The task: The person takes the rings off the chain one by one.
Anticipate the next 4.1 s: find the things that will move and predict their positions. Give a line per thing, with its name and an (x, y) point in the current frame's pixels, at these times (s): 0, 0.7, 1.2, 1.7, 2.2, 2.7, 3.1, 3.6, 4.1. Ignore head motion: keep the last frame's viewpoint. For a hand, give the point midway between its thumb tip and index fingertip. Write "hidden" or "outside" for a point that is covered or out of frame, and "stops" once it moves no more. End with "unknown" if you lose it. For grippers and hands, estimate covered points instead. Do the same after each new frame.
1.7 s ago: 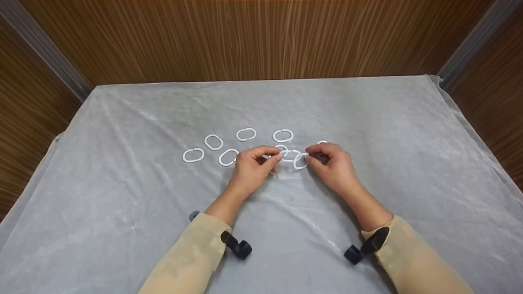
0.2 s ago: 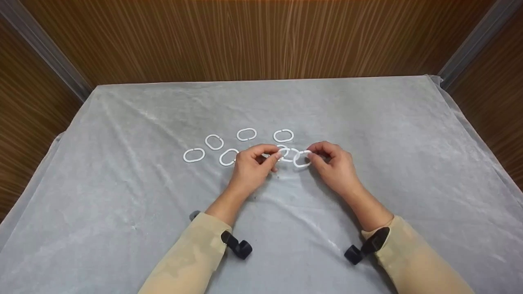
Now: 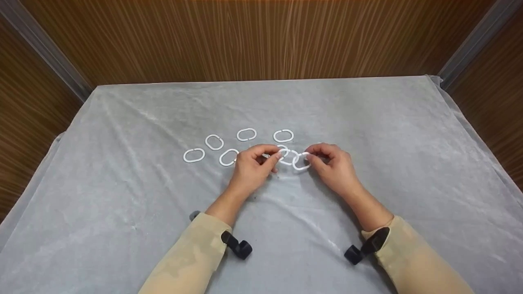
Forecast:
white plastic oval ring: (302, 161) (297, 167) (296, 169) stops
right hand: (311, 153) (305, 158) (304, 159) stops

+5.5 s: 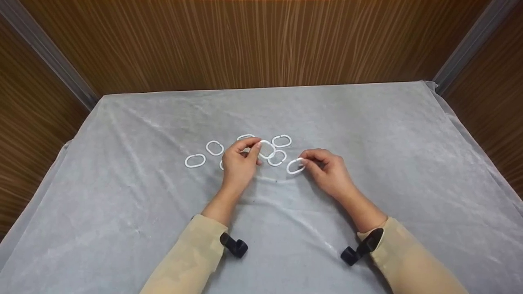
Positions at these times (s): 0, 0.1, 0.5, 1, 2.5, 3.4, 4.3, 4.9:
white plastic oval ring: hidden (263, 149) (257, 160) (253, 164) stops

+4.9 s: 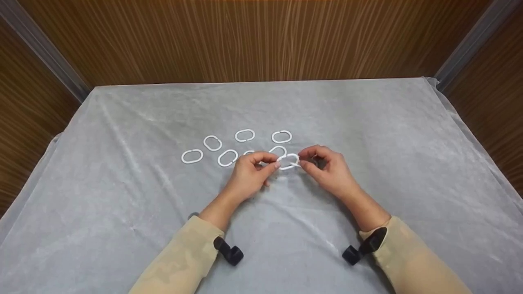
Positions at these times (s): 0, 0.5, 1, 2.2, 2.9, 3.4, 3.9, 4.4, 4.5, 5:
white plastic oval ring: (288, 162) (286, 159) (285, 157) (284, 159) (285, 163) (286, 166) (286, 170) stops

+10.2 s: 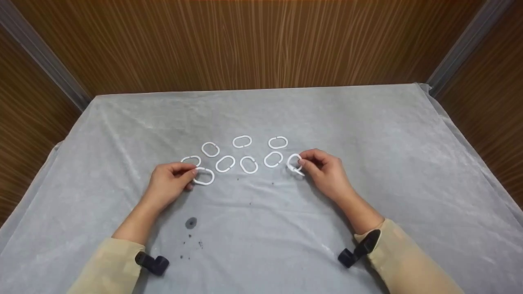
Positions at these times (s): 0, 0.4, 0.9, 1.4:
left hand: (202, 168) (203, 168) (202, 166) (225, 158)

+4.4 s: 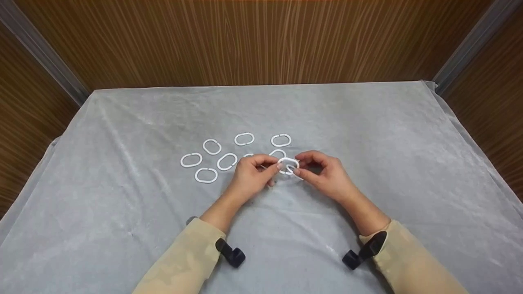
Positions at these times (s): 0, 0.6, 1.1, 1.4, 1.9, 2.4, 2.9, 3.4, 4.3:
white plastic oval ring: (288, 166) (286, 163) (285, 160) (284, 159) stops
right hand: (299, 164) (299, 172) (299, 175) (300, 174) (300, 171) stops

